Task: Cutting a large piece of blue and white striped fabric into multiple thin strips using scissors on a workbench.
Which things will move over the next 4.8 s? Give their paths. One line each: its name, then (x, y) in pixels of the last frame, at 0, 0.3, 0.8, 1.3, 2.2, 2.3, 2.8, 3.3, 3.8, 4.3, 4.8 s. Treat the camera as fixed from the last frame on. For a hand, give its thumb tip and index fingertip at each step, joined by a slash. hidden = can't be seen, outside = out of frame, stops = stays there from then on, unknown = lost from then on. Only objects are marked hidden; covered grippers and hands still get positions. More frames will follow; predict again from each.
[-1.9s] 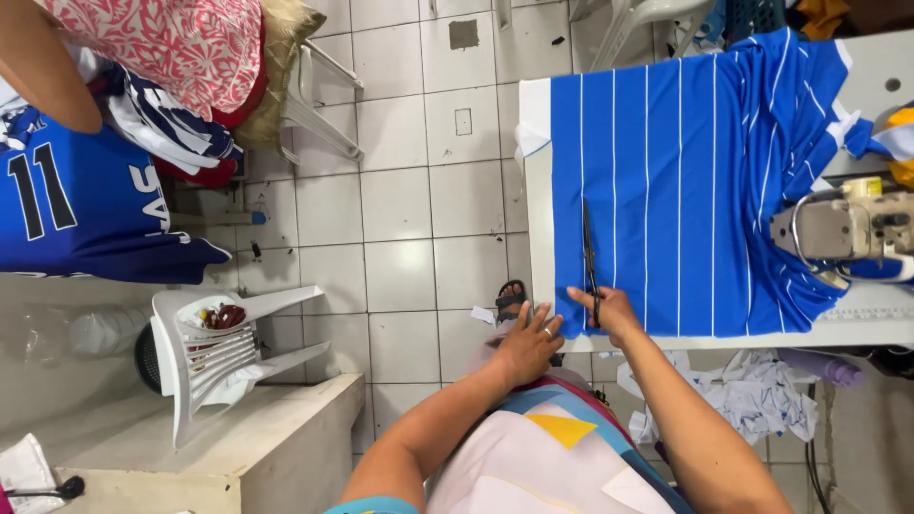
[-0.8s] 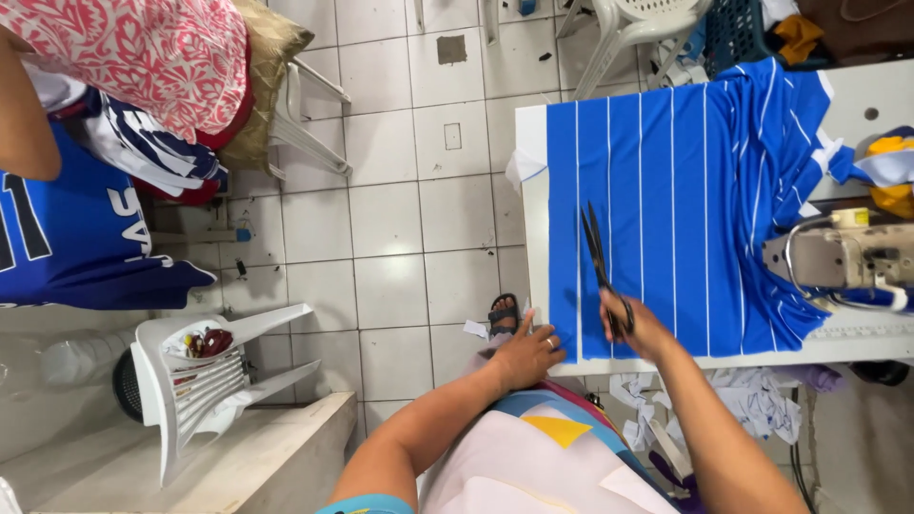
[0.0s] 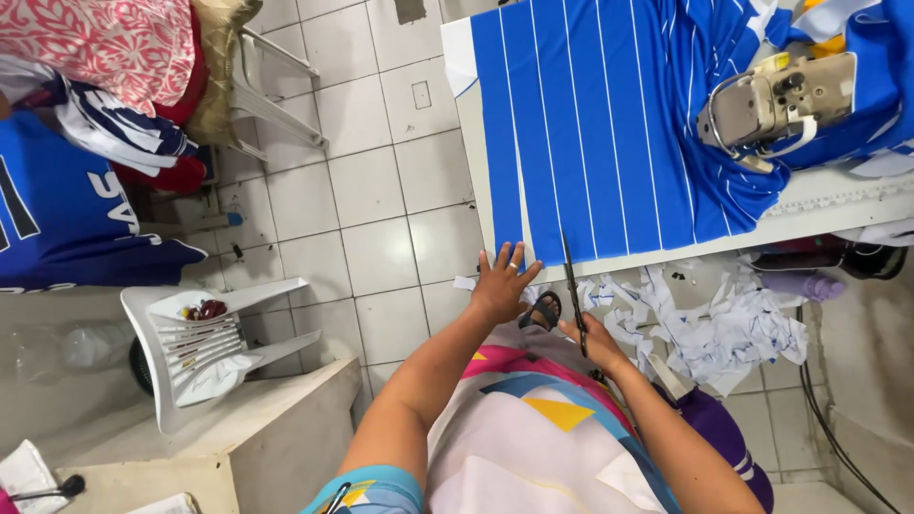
black scissors: (573, 290) (572, 287) (564, 230) (558, 190) (550, 125) (548, 107) (559, 136) (626, 321) (597, 292) (591, 242) (585, 192)
blue and white striped fabric: (611, 126) (615, 126) (614, 111) (616, 106) (615, 101) (614, 102) (613, 108) (614, 117) (609, 122) (609, 116) (612, 110)
left hand: (527, 305)/(541, 264) (526, 306)/(540, 266) (522, 300)/(541, 267) (519, 292)/(534, 267) (513, 269)/(530, 269) (513, 268)/(529, 270) (519, 281)/(536, 259) (561, 298)/(569, 254) (548, 302)/(566, 257) (548, 301)/(567, 259) (550, 293)/(563, 264)
right hand: (554, 321)/(570, 334) (555, 313)/(572, 330) (546, 251)/(565, 273) (537, 218)/(559, 234) (531, 140)/(552, 165) (531, 122)/(549, 153) (553, 147)/(564, 182) (633, 351)/(638, 378) (577, 322)/(595, 339) (568, 266)/(589, 288) (565, 213)/(586, 235)

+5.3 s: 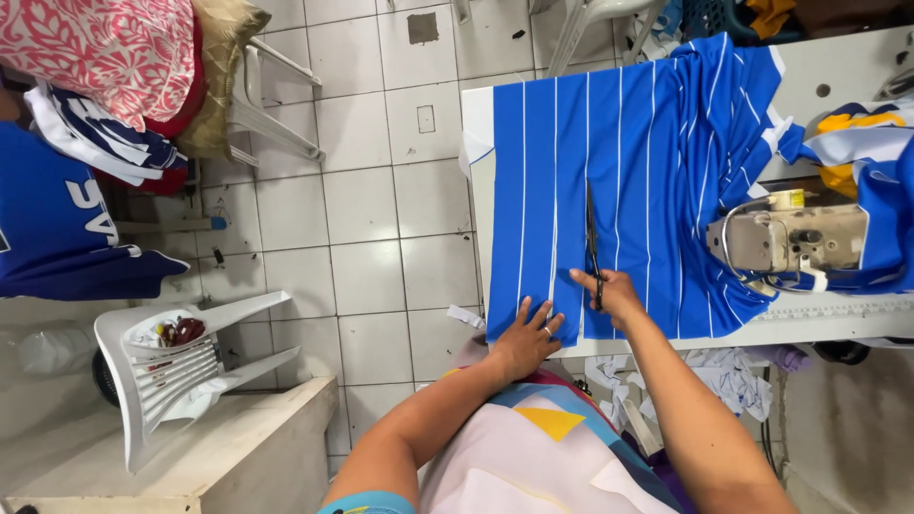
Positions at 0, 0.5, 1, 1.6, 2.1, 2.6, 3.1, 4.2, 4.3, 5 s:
black scissors: (593, 248) (593, 212) (595, 209) (634, 409) (608, 367) (617, 374) (616, 327) (615, 254) (617, 236) (621, 207)
blue and white striped fabric: (628, 200) (630, 196) (628, 196) (630, 207) (624, 218) (625, 217) (624, 209) stops
left hand: (542, 356)/(558, 345) (540, 344)/(555, 343) (544, 354)/(563, 332) (582, 371)/(596, 336) (576, 377)/(591, 333) (575, 375)/(588, 340) (572, 376)/(587, 342) (559, 355)/(577, 343) (559, 357)/(578, 346) (558, 348)/(578, 343)
right hand: (570, 268)/(589, 287) (569, 237)/(589, 254) (582, 221)/(592, 251) (636, 437)/(640, 458) (596, 393)/(598, 411) (600, 399)/(610, 420) (588, 347)/(604, 364) (592, 271)/(608, 293) (595, 255)/(610, 281) (598, 224)/(617, 247)

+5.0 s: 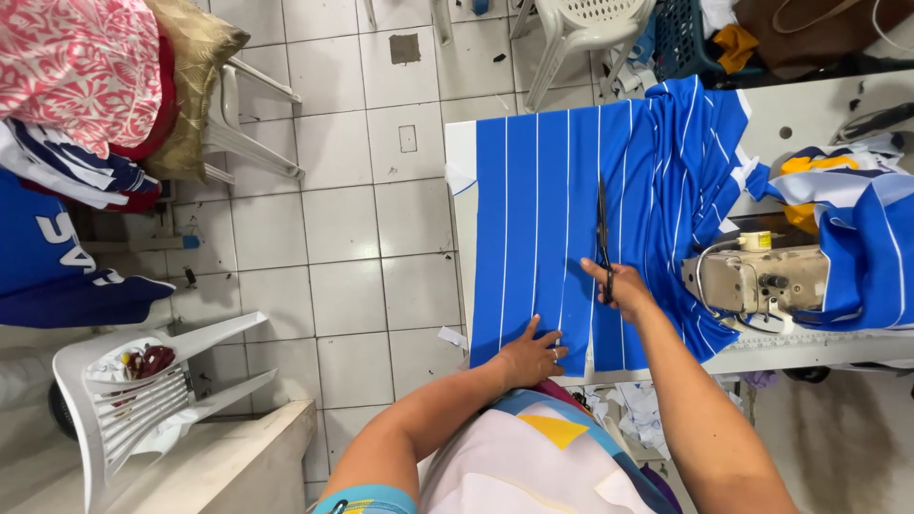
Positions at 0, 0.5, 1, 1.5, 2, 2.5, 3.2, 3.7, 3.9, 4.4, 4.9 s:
black scissors: (603, 241) (619, 257) (668, 319) (700, 370) (636, 269) (658, 216) (538, 426) (516, 387) (520, 394) (504, 369) (491, 332)
blue and white striped fabric: (604, 236) (608, 236) (618, 216) (624, 237) (620, 252) (613, 249) stops
white fabric strip: hidden hidden hidden hidden hidden hidden (466, 275) (467, 299) stops
left hand: (542, 379)/(562, 374) (553, 353)/(558, 309) (569, 360)/(574, 350) (594, 415)/(603, 387) (534, 375)/(511, 339) (494, 302)/(490, 245) (485, 345)/(484, 308) (476, 366)/(477, 353) (475, 370)/(473, 370) (477, 378)/(477, 377) (474, 380)/(479, 375)
right hand: (580, 258)/(598, 280) (609, 298)/(625, 305) (691, 363)/(697, 352) (726, 416)/(728, 397) (621, 305)/(633, 290) (630, 257)/(651, 251) (542, 459)/(563, 472) (508, 412)/(518, 425) (511, 420)/(530, 432) (493, 397)/(514, 410) (482, 360)/(504, 372)

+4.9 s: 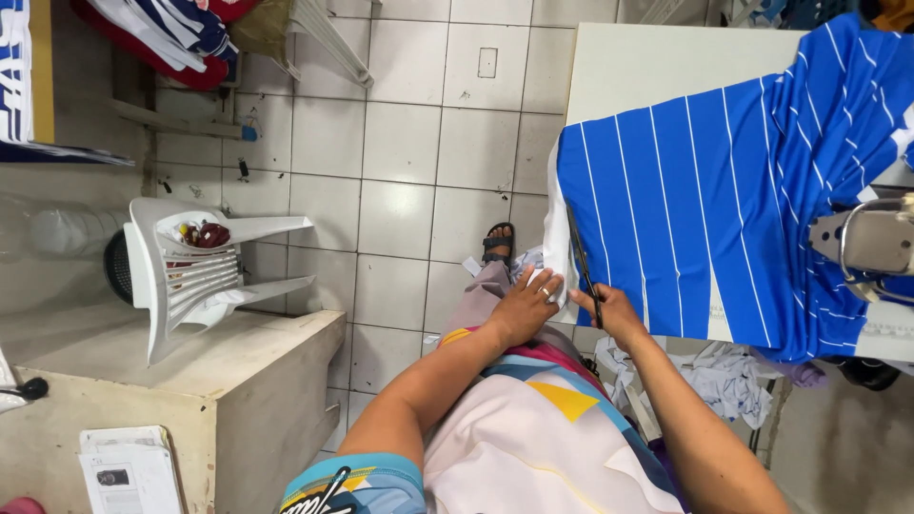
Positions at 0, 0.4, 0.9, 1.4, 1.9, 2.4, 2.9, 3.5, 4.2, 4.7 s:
black scissors: (583, 264) (575, 242) (573, 217) (571, 207) (572, 177) (625, 303) (626, 356) (633, 363) (619, 333) (619, 303)
white fabric strip: (557, 236) (561, 240) (569, 244) (573, 246) (570, 242) (535, 259) (505, 252) stops
left hand: (550, 311)/(555, 308) (545, 310)/(554, 306) (548, 305)/(553, 303) (547, 299)/(553, 299) (550, 300)/(556, 301) (528, 263)/(525, 265) (575, 337)/(591, 309) (564, 340)/(585, 312) (572, 354)/(593, 320) (579, 344)/(600, 309)
right hand: (568, 290)/(587, 307) (560, 262)/(579, 283) (560, 240)/(578, 260) (559, 230)/(576, 249) (557, 210)/(577, 227) (622, 336)/(624, 349) (624, 383)/(629, 395) (635, 393)/(644, 408) (602, 358)/(619, 371) (604, 333)/(624, 348)

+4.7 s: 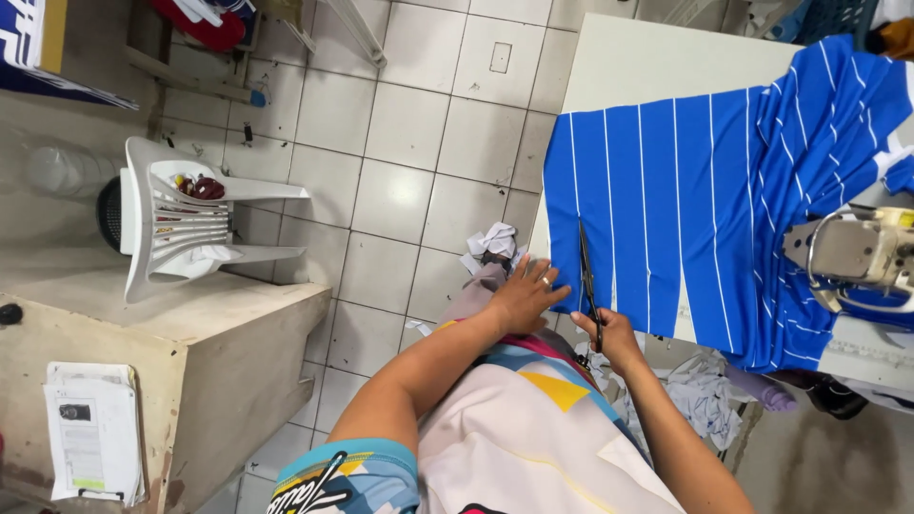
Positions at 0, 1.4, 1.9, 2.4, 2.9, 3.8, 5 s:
black scissors: (588, 286) (574, 183) (590, 158) (637, 364) (618, 311) (615, 221) (635, 191)
blue and white striped fabric: (710, 211) (719, 214) (723, 213) (707, 208) (704, 208) (717, 212) (730, 209)
left hand: (545, 322)/(569, 290) (527, 281)/(549, 262) (539, 288)/(551, 263) (582, 298)/(577, 247) (583, 304)/(578, 250) (579, 306)/(578, 257) (592, 292)/(580, 255)
right hand: (570, 313)/(588, 330) (553, 209)/(574, 230) (568, 190)/(588, 209) (636, 395)/(640, 412) (595, 337)/(614, 355) (597, 248)/(615, 271) (621, 222)/(639, 246)

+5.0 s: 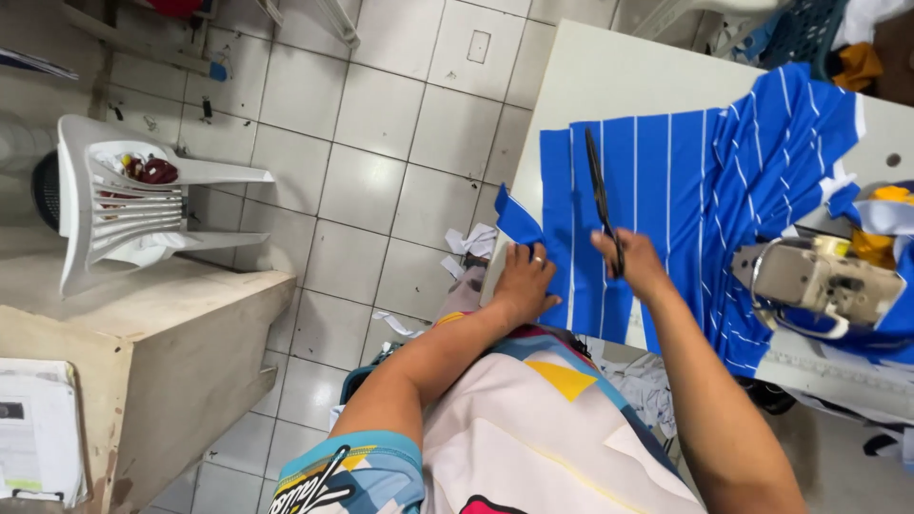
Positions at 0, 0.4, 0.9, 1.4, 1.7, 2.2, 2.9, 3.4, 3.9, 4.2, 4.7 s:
black scissors: (603, 204) (626, 368) (609, 324) (611, 294) (609, 265) (610, 228) (611, 172) (652, 359) (633, 313) (634, 298) (638, 264)
blue and white striped fabric: (693, 221) (709, 234) (709, 236) (705, 232) (704, 228) (707, 219) stops
left hand: (557, 300)/(547, 263) (587, 311)/(574, 259) (582, 315)/(574, 261) (581, 315)/(578, 262) (578, 315)/(576, 261) (578, 314)/(576, 259) (574, 314)/(573, 260) (606, 298)/(574, 256) (604, 305)/(589, 247) stops
right hand: (588, 234)/(604, 258) (624, 399)/(633, 417) (591, 345)/(607, 367) (588, 320)/(609, 338) (587, 289)/(606, 307) (588, 255)/(608, 272) (589, 196)/(613, 215) (653, 390)/(664, 413) (618, 337)/(628, 358) (621, 322)/(630, 341) (616, 284)/(632, 306)

